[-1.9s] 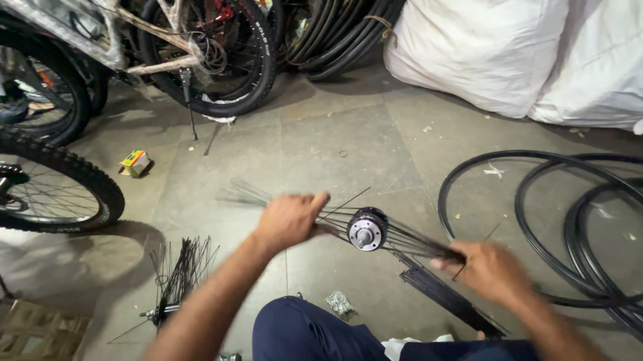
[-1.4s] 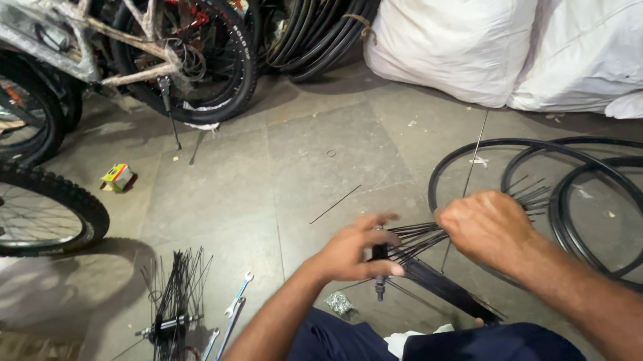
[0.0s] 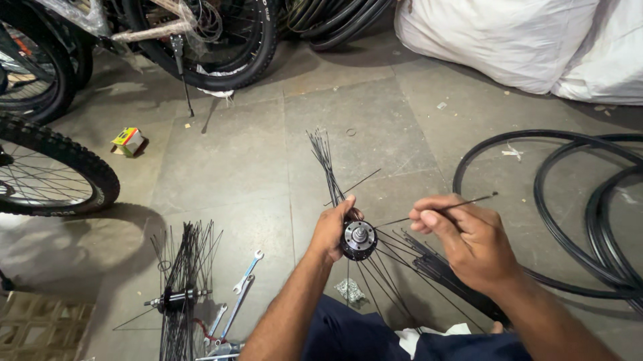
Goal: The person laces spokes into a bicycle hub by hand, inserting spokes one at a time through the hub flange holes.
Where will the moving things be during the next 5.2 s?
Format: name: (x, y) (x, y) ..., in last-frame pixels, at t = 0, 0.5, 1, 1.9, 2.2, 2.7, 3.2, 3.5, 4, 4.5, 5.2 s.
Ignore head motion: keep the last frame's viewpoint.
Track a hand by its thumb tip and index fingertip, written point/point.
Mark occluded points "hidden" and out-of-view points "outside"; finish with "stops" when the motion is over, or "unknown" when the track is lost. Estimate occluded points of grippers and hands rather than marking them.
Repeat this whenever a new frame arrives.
black and silver hub with spokes: (359, 239) (358, 240) (354, 238) (281, 233) (280, 235) (314, 234) (355, 236) (354, 239) (353, 238) (346, 237) (324, 228)
single black spoke: (440, 210) (398, 205) (361, 215) hidden hidden hidden hidden hidden hidden hidden hidden
single black spoke: (354, 187) (354, 187) (354, 187) (354, 174) (371, 196) (447, 216) (358, 191) (370, 174) (342, 185) (353, 206) hidden
left hand: (351, 197)/(357, 215) (351, 199)/(358, 216) (348, 197)/(355, 214) (265, 201)/(279, 213) (261, 203)/(275, 214) (298, 202)/(309, 214) (343, 198)/(351, 212) (342, 201)/(352, 217) (341, 202)/(350, 216) (332, 201)/(343, 214) (301, 200)/(314, 209)
right hand: (428, 214)/(417, 208) (390, 209)/(384, 204) (368, 224)/(362, 214) (376, 187)/(363, 175) (392, 208)/(392, 209) (449, 227)/(455, 225) (385, 212)/(383, 206) (377, 214)/(376, 207) (361, 218)/(360, 209) (436, 194)/(445, 187) (467, 293)/(467, 289)

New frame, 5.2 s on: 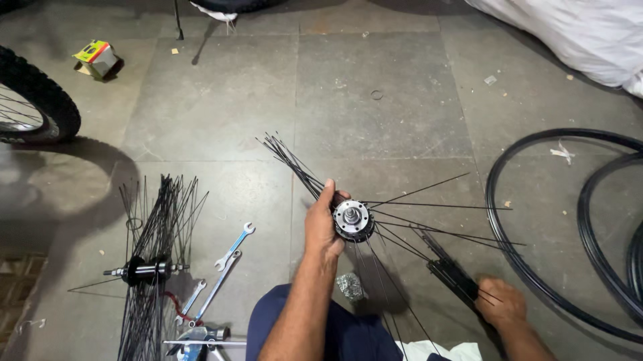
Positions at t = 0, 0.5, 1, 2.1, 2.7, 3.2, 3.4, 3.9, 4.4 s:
black and silver hub with spokes: (353, 221) (354, 219) (357, 218) (368, 222) (373, 228) (375, 229) (376, 229) (380, 222) (383, 214)
small bunch of black spokes: (467, 283) (522, 257) outside hidden (493, 176) (453, 179) (443, 181) (569, 213) (473, 214)
left hand: (328, 182)/(343, 196) (331, 181)/(345, 194) (334, 182)/(348, 194) (348, 184)/(360, 198) (355, 186)/(368, 201) (358, 186)/(370, 201) (359, 186)/(370, 201) (357, 187)/(367, 194) (354, 186)/(367, 191)
right hand: (483, 294)/(483, 289) (521, 265)/(534, 260) outside unknown

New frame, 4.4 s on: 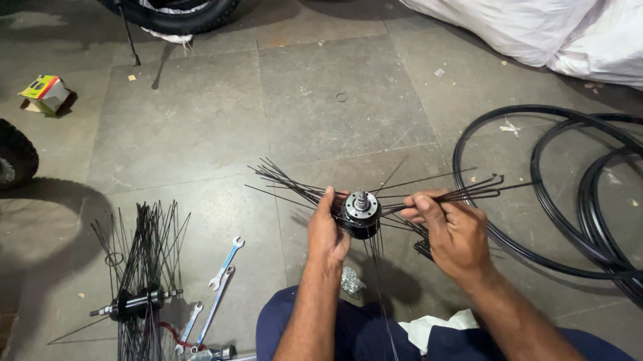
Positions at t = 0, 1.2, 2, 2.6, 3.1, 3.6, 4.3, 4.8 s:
black and silver hub with spokes: (361, 214) (365, 216) (365, 212) (364, 212) (364, 212) (364, 211) (341, 200) (343, 196)
small bunch of black spokes: (442, 198) (429, 156) (460, 187) (419, 181) (455, 162) hidden hidden hidden
left hand: (329, 190)/(342, 194) (333, 189)/(347, 195) (332, 187)/(346, 193) (333, 187)/(346, 193) (333, 187)/(346, 192) (332, 187)/(345, 191) (301, 191)/(318, 188) (304, 185)/(318, 183)
right hand: (423, 197)/(412, 197) (412, 163)/(408, 181) (445, 188)/(430, 197) (410, 209)/(411, 205) (421, 176)/(416, 170) (439, 169)/(431, 171) (466, 271)/(465, 270) (484, 229)/(484, 224)

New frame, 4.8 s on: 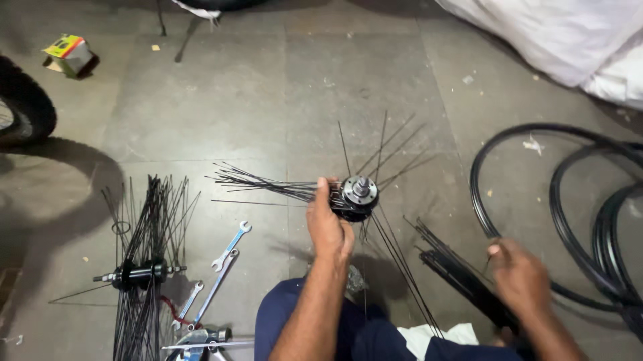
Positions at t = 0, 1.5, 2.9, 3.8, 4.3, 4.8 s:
black and silver hub with spokes: (357, 198) (401, 230) outside (129, 280) (134, 294) (149, 298)
left hand: (319, 182)/(332, 181) (359, 180)/(364, 182) (440, 157)/(429, 170) (142, 226)/(128, 242) (141, 266)/(114, 270) (146, 268)/(108, 271)
right hand: (496, 249)/(496, 244) (510, 276)/(524, 261) (381, 338)/(357, 230) outside (259, 359)/(251, 333) (414, 263)/(413, 246)

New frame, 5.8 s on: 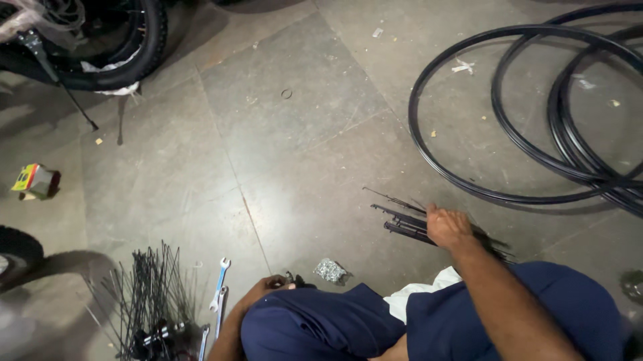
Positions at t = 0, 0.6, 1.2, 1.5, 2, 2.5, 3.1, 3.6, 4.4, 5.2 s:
black bicycle hub: (293, 282) (290, 271) (260, 241) (301, 226) (322, 190) (309, 201) (305, 210) (298, 208) (297, 209) (300, 214)
fanned bunch of black spokes: (434, 215) (399, 206) (386, 231) (380, 229) (458, 192) (391, 157) (300, 184) (364, 212) (340, 225) (403, 235)
left hand: (290, 286)/(287, 283) (288, 279)/(287, 263) (247, 222)/(248, 210) (293, 211)/(292, 198) (321, 184)/(319, 169) (309, 194)/(309, 181) (306, 201)/(305, 185) (295, 200)/(298, 186) (293, 202)/(298, 188) (300, 207)/(304, 194)
right hand: (434, 217)/(434, 212) (391, 217)/(385, 215) (381, 235)/(377, 232) (377, 236)/(375, 231) (434, 200)/(427, 195) (381, 154)/(372, 156) (309, 188)/(311, 181) (351, 217)/(354, 221) (327, 231)/(329, 227) (385, 235)/(384, 231)

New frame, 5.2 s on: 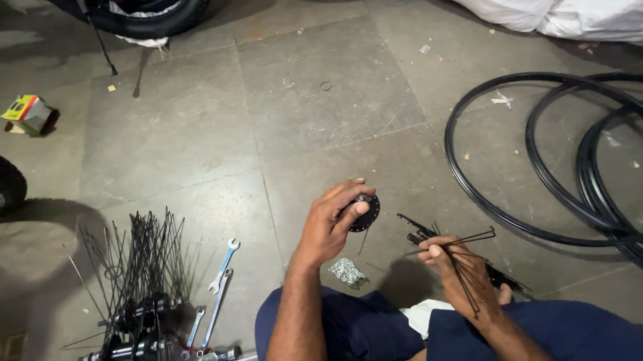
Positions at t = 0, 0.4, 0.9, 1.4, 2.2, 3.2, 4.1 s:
fanned bunch of black spokes: (449, 251) (460, 247) (447, 215) (461, 203) (456, 212) (447, 203) (419, 178)
right hand: (432, 247)/(425, 243) (440, 237)/(430, 235) (422, 208)/(411, 208) (436, 194)/(424, 192) (423, 196)/(414, 196) (418, 195)/(410, 187) (391, 176)/(390, 194)

